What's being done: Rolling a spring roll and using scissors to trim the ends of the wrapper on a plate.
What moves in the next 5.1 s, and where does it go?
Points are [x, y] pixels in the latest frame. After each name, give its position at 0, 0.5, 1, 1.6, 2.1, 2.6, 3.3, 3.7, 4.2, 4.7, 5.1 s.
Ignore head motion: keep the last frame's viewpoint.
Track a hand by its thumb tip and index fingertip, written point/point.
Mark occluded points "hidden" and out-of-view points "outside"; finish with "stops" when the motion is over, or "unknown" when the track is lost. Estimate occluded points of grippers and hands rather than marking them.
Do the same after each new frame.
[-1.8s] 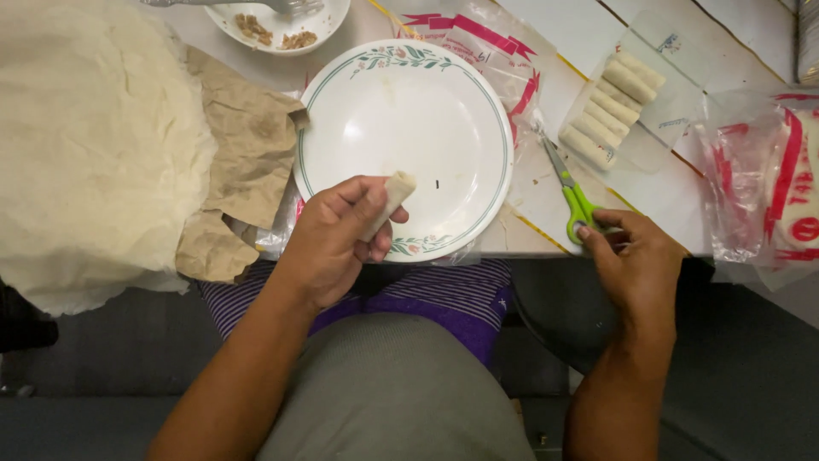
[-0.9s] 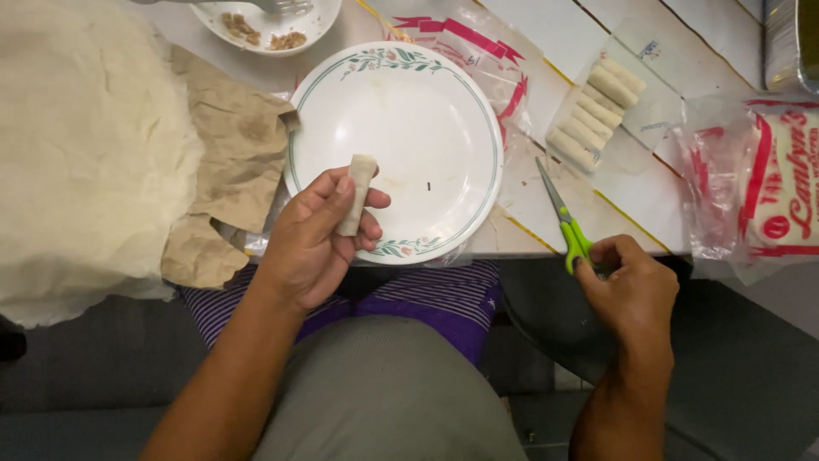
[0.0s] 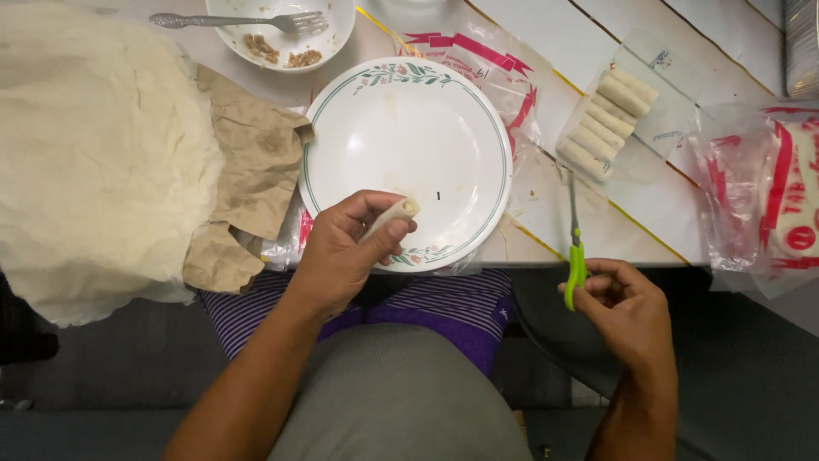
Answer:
spring roll: [390, 219] [399, 225] [391, 221] [391, 225] [392, 226] [393, 228] [390, 230] [391, 231] [393, 237] [404, 234] [402, 234]
green-handled scissors: [576, 243] [464, 275] [445, 277] [439, 272] [440, 276] [446, 283] [437, 277] [436, 278] [445, 280] [459, 286] [458, 281]
left hand: [404, 224]/[408, 209] [418, 234]/[422, 212] [411, 230]/[413, 208] [412, 234]/[413, 213] [413, 234]/[415, 216] [412, 234]/[415, 225] [411, 236]/[416, 228] [410, 234]/[417, 230] [412, 237]/[419, 241] [426, 249]/[417, 225] [421, 240]/[417, 235]
right hand: [564, 291]/[579, 269] [466, 340]/[455, 299] [449, 341]/[432, 301] [436, 338]/[429, 295] [440, 336]/[429, 299] [446, 343]/[431, 300] [433, 341]/[423, 297] [434, 337]/[423, 299] [441, 338]/[430, 301] [455, 348]/[443, 302] [453, 341]/[441, 296]

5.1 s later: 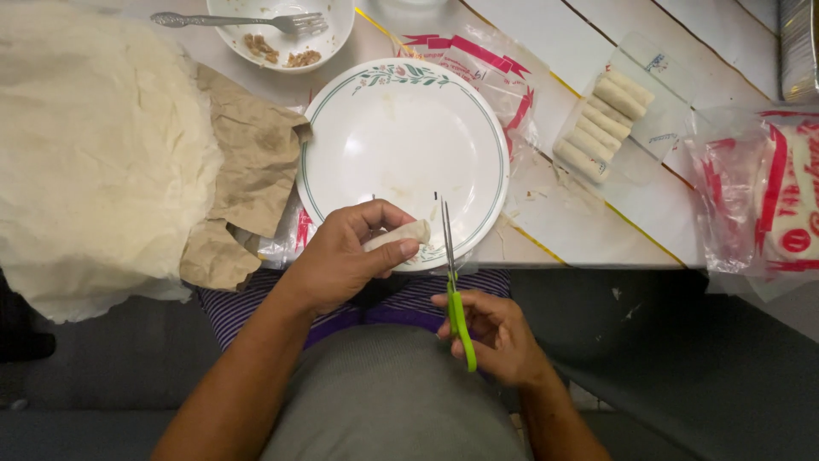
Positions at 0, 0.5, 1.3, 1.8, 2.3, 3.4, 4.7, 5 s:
green-handled scissors: [453, 284] [434, 288] [430, 281] [433, 280] [436, 284] [433, 281] [440, 281] [517, 226]
left hand: [416, 243]/[413, 238] [413, 242]/[418, 234] [412, 240]/[420, 232] [407, 232]/[416, 232] [407, 238]/[403, 227] [413, 236]/[418, 226] [406, 228]/[409, 229] [406, 227]/[410, 212]
right hand: [448, 345]/[436, 299] [431, 351]/[419, 303] [425, 341]/[416, 301] [427, 338]/[419, 302] [436, 347]/[420, 304] [431, 341]/[415, 301] [439, 342]/[424, 300] [501, 273]/[517, 240]

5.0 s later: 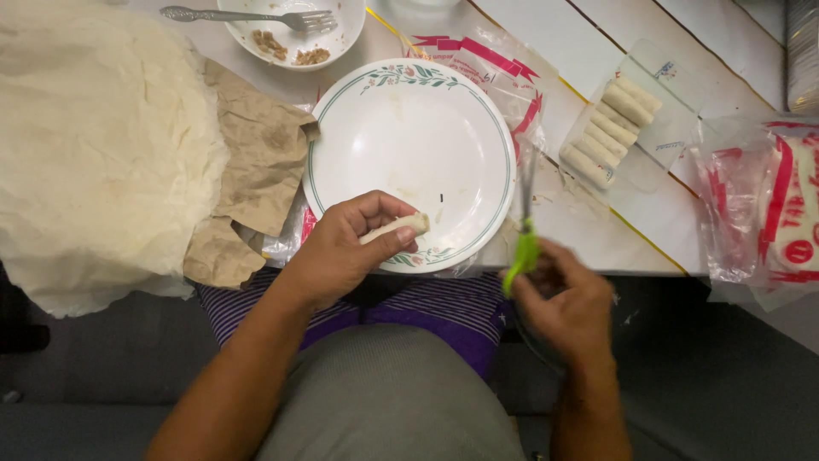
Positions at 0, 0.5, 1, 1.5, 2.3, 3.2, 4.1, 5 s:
spring roll: [395, 229] [400, 225] [404, 228] [413, 230] [415, 234] [406, 239] stops
green-handled scissors: [526, 230] [569, 231] [565, 217] [569, 210] stops
left hand: [416, 229]/[420, 214] [421, 236]/[419, 210] [421, 233]/[419, 213] [435, 241]/[429, 211] [415, 229]/[429, 219] [425, 243]/[428, 222] [426, 255]/[430, 232] [424, 257]/[426, 234]
right hand: [507, 276]/[524, 244] [584, 276]/[593, 266] [581, 261]/[600, 238] [464, 249]/[480, 229] [437, 232]/[435, 229] [433, 249]/[435, 225] [452, 246]/[448, 215] [433, 249]/[438, 213]

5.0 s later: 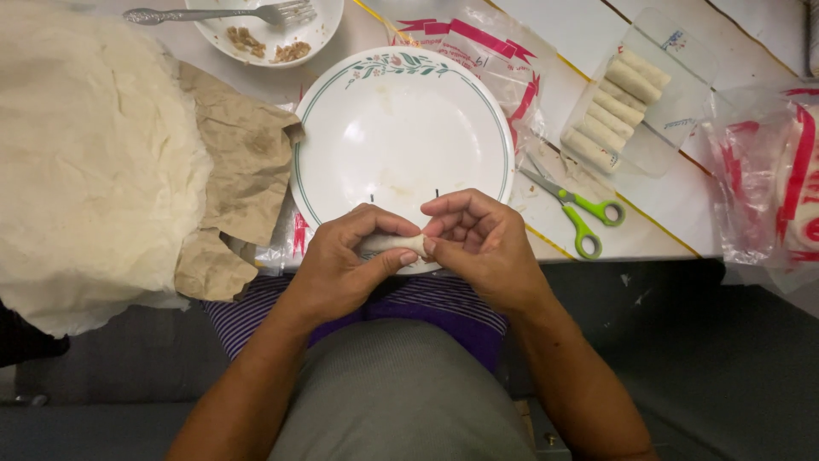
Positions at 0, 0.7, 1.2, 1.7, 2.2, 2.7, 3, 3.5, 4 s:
left hand: [414, 257]/[415, 233] [413, 249]/[415, 222] [413, 245]/[422, 221] [415, 248]/[421, 223] [408, 237]/[413, 215] [408, 244]/[421, 221] stops
right hand: [424, 247]/[427, 209] [431, 243]/[430, 221] [427, 235]/[429, 219] [420, 238]/[427, 212] [425, 245]/[429, 218] [419, 240]/[421, 234] [420, 247]/[429, 234] [418, 256]/[428, 223] [419, 242]/[421, 233]

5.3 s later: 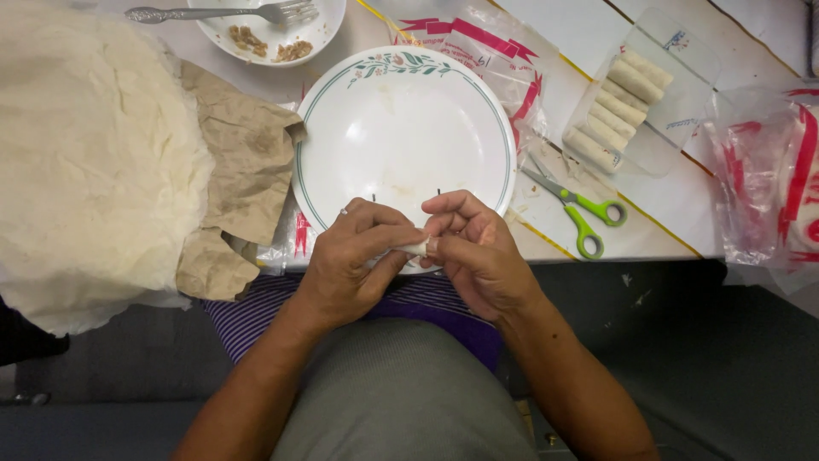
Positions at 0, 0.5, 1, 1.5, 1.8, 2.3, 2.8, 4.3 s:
spring roll: [408, 248] [403, 238] [397, 246] [407, 233] [403, 240] [396, 235] stops
left hand: [412, 246]/[425, 239] [411, 240]/[420, 224] [417, 250]/[425, 224] [410, 241]/[417, 218] [419, 261]/[412, 205] [414, 247]/[408, 216] [417, 248]/[416, 220] [421, 241]/[420, 218]
right hand: [428, 242]/[427, 207] [420, 257]/[435, 228] [424, 240]/[429, 231] [420, 257]/[442, 213] [428, 251]/[444, 204] [426, 248]/[444, 219] [429, 235]/[433, 228] [428, 236]/[434, 229]

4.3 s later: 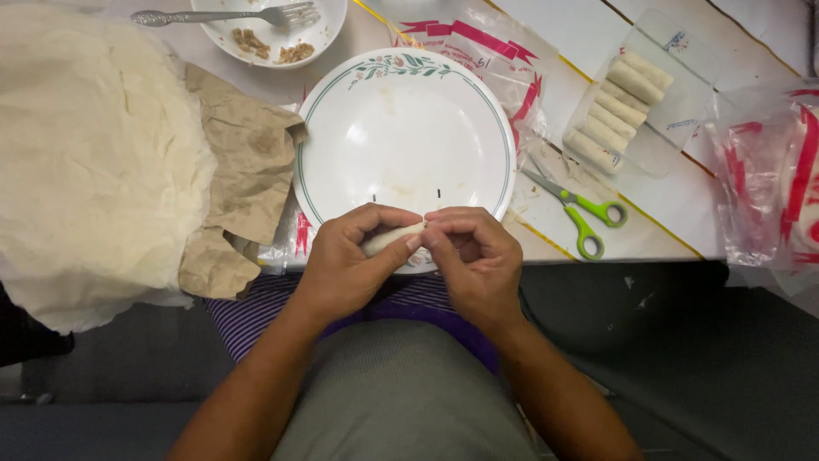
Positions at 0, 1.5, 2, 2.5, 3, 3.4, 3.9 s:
spring roll: [393, 238] [414, 212] [405, 204] [428, 211] [434, 217] [435, 210] [446, 209]
green-handled scissors: [568, 199] [568, 198] [569, 225] [619, 233] [498, 274] [479, 270] [484, 265]
left hand: [420, 240]/[420, 217] [418, 209]/[426, 205] [409, 200]/[409, 191] [437, 212]/[441, 197] [453, 221]/[452, 200] [455, 211]/[454, 199] [472, 211]/[472, 202]
right hand: [427, 235]/[433, 228] [586, 239]/[598, 216] [582, 269]/[607, 230] [586, 269]/[615, 239] [486, 335]/[480, 279] [476, 330]/[458, 289] [479, 325]/[462, 287]

